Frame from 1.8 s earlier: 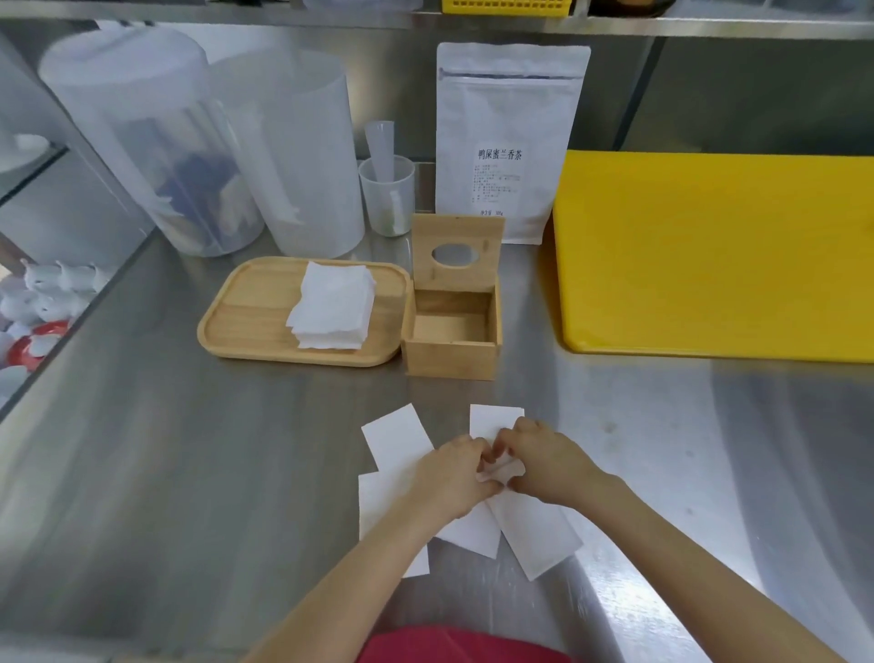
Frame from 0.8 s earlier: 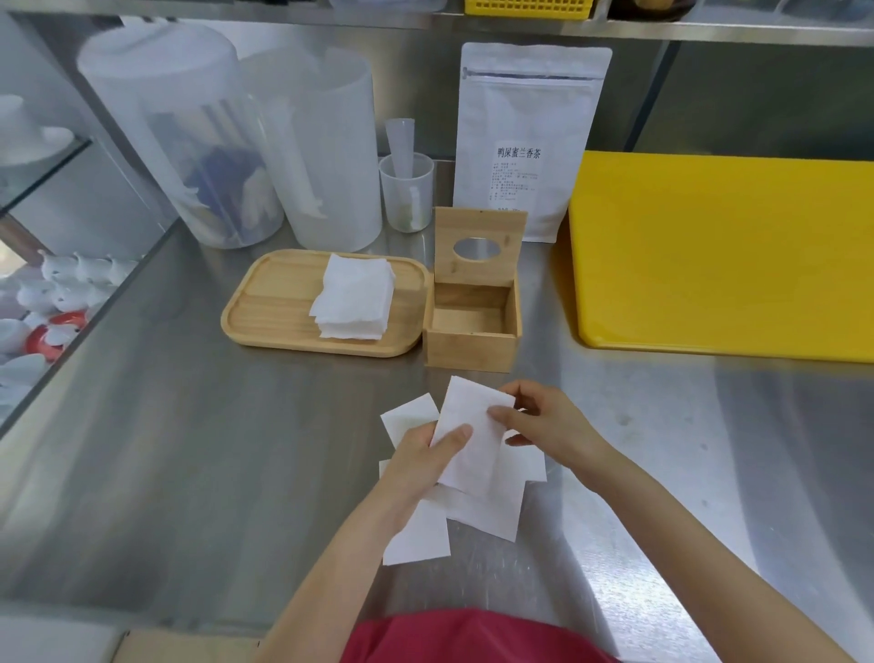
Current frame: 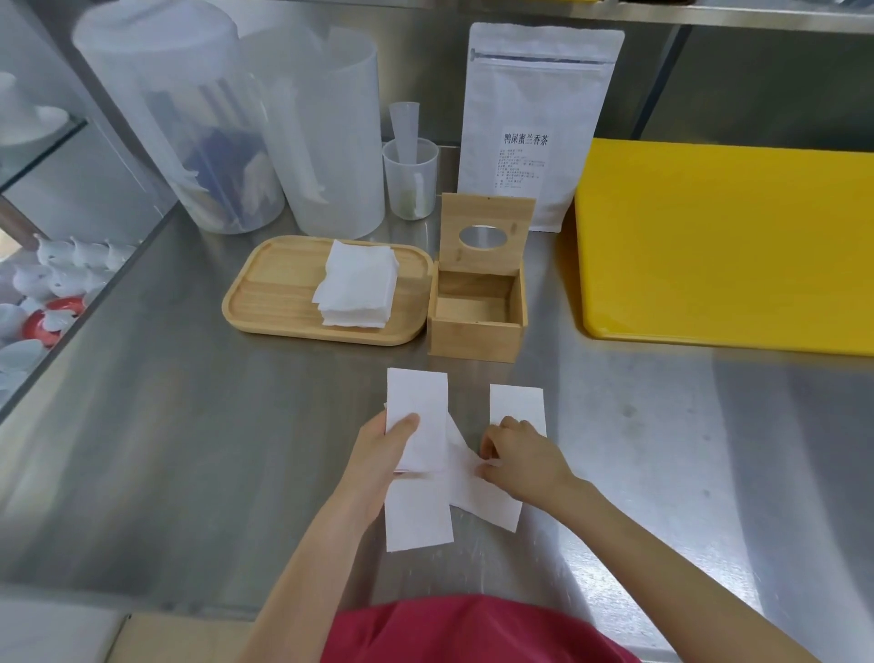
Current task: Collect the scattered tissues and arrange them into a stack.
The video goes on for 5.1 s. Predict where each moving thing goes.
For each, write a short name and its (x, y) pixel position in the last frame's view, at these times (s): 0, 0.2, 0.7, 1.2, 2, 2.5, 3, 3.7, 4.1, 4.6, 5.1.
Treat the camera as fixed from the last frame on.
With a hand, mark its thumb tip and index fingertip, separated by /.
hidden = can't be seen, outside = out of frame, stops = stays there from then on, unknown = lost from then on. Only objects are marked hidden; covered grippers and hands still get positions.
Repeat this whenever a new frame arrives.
white folded tissue: (479, 487) (486, 478) (467, 420) (424, 440) (358, 438) (349, 443) (351, 439) hidden hidden hidden hidden
white folded tissue: (418, 506) (418, 506) (418, 506) (418, 506) (418, 506) (414, 502) (441, 446) (424, 462) (421, 462) (373, 456) (362, 453)
white folded tissue: (422, 410) (422, 410) (422, 410) (422, 410) (422, 410) (422, 410) (422, 410) (422, 410) (422, 410) (424, 428) (422, 423)
left hand: (416, 416)/(431, 408) (411, 422)/(426, 407) (404, 422)/(425, 404) (399, 410)/(434, 412) (352, 426)/(370, 413) (345, 435)/(363, 420) (348, 431)/(367, 414) (398, 422)/(436, 420) (413, 443)/(438, 429) (367, 438)/(389, 424) (359, 434)/(384, 423)
right hand: (485, 456)/(485, 444) (490, 453)/(485, 435) (470, 407)/(466, 395) (433, 422)/(434, 421) (430, 453)/(428, 434) (425, 466)/(430, 443) (455, 418)/(444, 407) (433, 419)/(446, 433) (429, 415)/(432, 417) (431, 422)/(447, 399) (436, 420)/(446, 423)

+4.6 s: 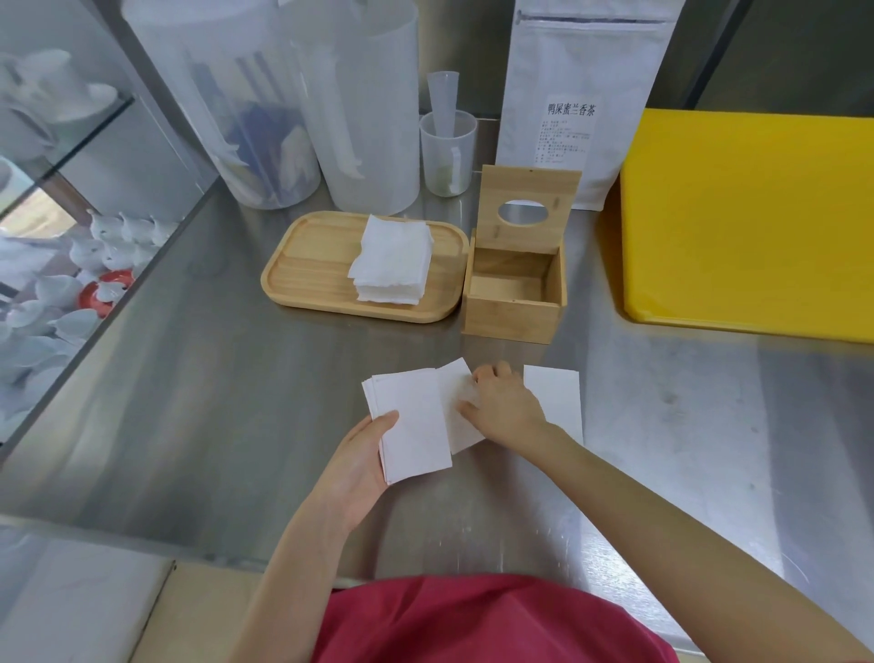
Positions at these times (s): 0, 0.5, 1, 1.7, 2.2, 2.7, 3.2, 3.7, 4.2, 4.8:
white folded tissue: (459, 403) (459, 397) (451, 400) (442, 424) (439, 421) (445, 425) (442, 426) (431, 444) hidden hidden
white folded tissue: (556, 402) (556, 402) (556, 402) (556, 402) (551, 409) (550, 408) (530, 407) (472, 407) (458, 430) (442, 416)
left hand: (400, 412)/(422, 399) (393, 407)/(417, 397) (409, 397)/(436, 386) (433, 407)/(456, 395) (429, 406)/(448, 394) (433, 410)/(451, 395) (432, 412)/(449, 398) (438, 409)/(463, 397) (428, 393)/(468, 397) (430, 404)/(451, 391)
right hand: (463, 399)/(479, 377) (469, 397)/(479, 401) (453, 395)/(444, 390) (447, 416)/(462, 435) (551, 395)/(576, 382) (552, 404)/(584, 389) (542, 402)/(550, 376) (470, 400)/(467, 394) (457, 421)/(483, 433) (476, 405)/(482, 400)

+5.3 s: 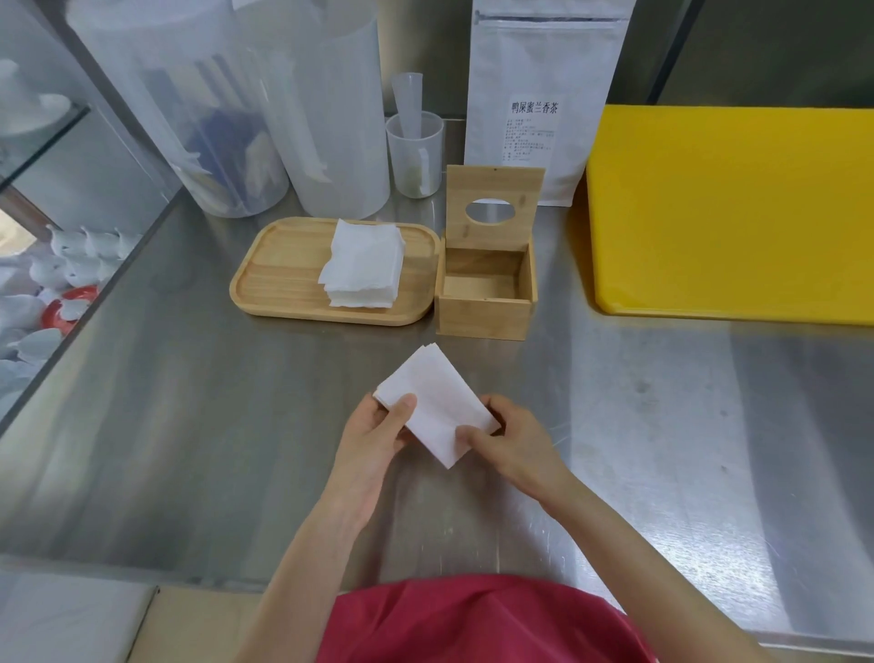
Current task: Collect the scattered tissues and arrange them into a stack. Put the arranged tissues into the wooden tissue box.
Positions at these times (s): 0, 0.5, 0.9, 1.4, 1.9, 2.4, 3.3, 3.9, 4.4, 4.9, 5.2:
white folded tissue: (437, 405) (460, 413) (462, 400) (479, 338) (489, 250) (484, 270) (474, 272) (461, 251) stops
left hand: (413, 395)/(419, 384) (435, 405)/(438, 400) (424, 388)/(432, 388) (435, 319)/(436, 335) (453, 240)/(443, 247) (447, 265)/(454, 253) (463, 251)/(466, 249) (349, 227)/(327, 221) (352, 245)/(342, 275) (366, 254)/(368, 267) (367, 248)/(370, 263)
right hand: (461, 426)/(459, 413) (481, 411)/(478, 386) (497, 391)/(487, 374) (515, 318)/(518, 309) (521, 243)/(524, 234) (515, 263)/(508, 257) (499, 263)/(493, 267) (381, 229)/(402, 227) (369, 253)/(384, 267) (371, 266)/(375, 277) (373, 264)/(372, 272)

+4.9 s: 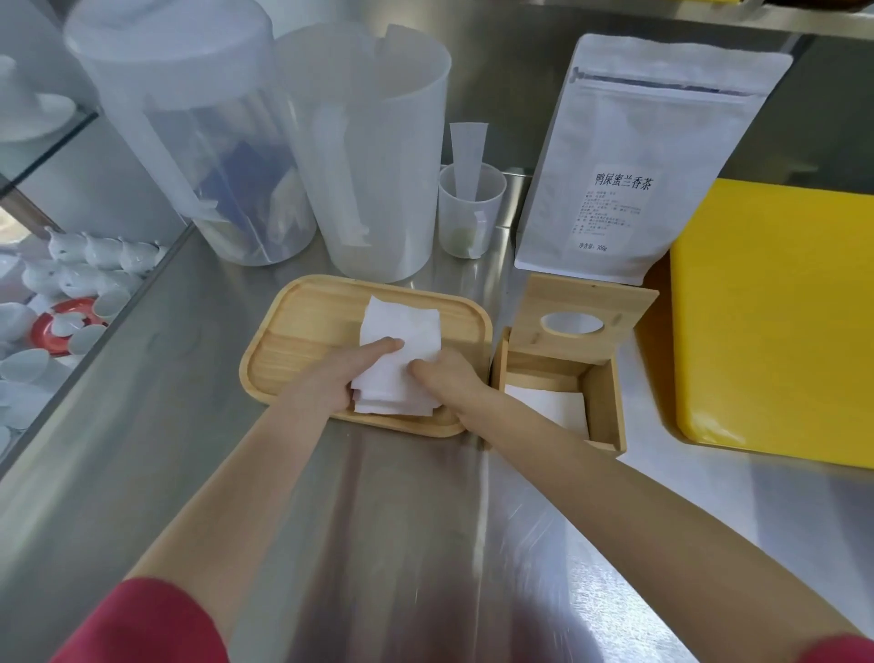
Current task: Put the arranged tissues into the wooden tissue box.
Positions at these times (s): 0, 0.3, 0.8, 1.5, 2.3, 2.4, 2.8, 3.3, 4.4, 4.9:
thick stack of white tissues: (397, 357) (403, 356) (420, 351) (472, 374) (556, 450) (566, 456) (560, 448) (575, 405) (573, 395) (563, 394)
left hand: (408, 348)/(407, 360) (412, 346)/(411, 355) (422, 337)/(431, 342) (485, 368)/(479, 361) (517, 421)/(535, 410) (547, 438)/(542, 414) (520, 423)/(507, 415) (543, 376)/(515, 371) (533, 367)/(512, 401) (528, 369)/(501, 357)
right hand: (413, 365)/(414, 369) (416, 365)/(412, 365) (428, 344)/(433, 342) (530, 398)/(500, 389) (589, 462)/(589, 437) (594, 461)/(592, 441) (615, 447)/(586, 428) (624, 390)/(605, 391) (616, 370)/(617, 383) (605, 377)/(617, 383)

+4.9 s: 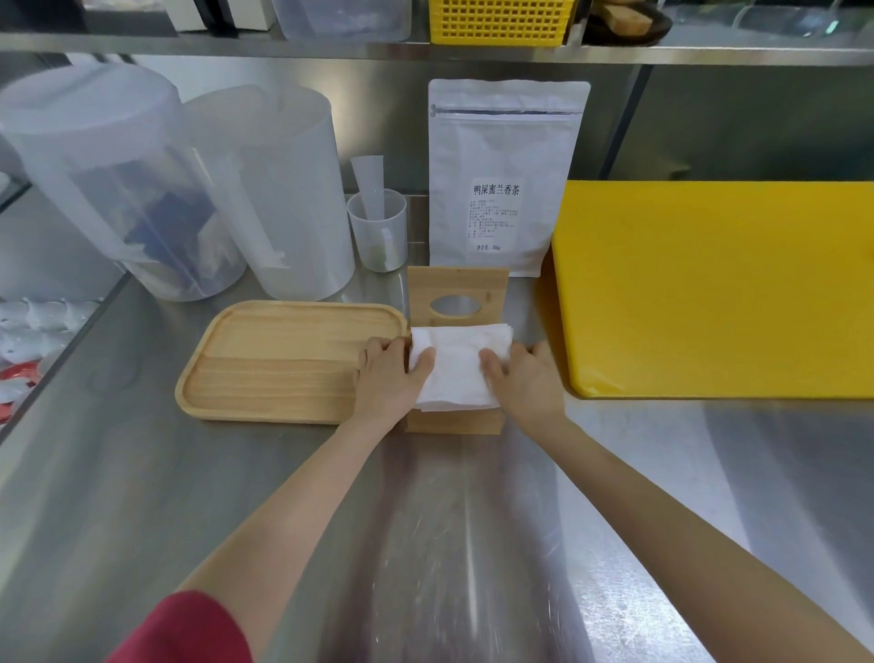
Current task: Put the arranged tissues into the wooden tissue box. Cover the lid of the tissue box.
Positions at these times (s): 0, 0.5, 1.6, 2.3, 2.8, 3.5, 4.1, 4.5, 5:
wooden tissue box lid with oval hole: (456, 303) (456, 303) (456, 303) (456, 303) (456, 303) (454, 307) (455, 313) (453, 343) (456, 360)
left hand: (425, 348)/(407, 345) (420, 346)/(404, 336) (442, 375)/(443, 358) (425, 387)/(419, 362) (424, 390)/(421, 352) (414, 296)/(400, 264) (417, 285)/(433, 268) (415, 351)/(428, 337) (411, 408)/(422, 391)
right hand: (486, 345)/(505, 352) (478, 345)/(502, 335) (478, 374)/(469, 364) (489, 381)/(478, 368) (489, 380)/(469, 366) (501, 300)/(485, 283) (507, 287)/(489, 273) (502, 361)/(485, 350) (497, 400)/(479, 378)

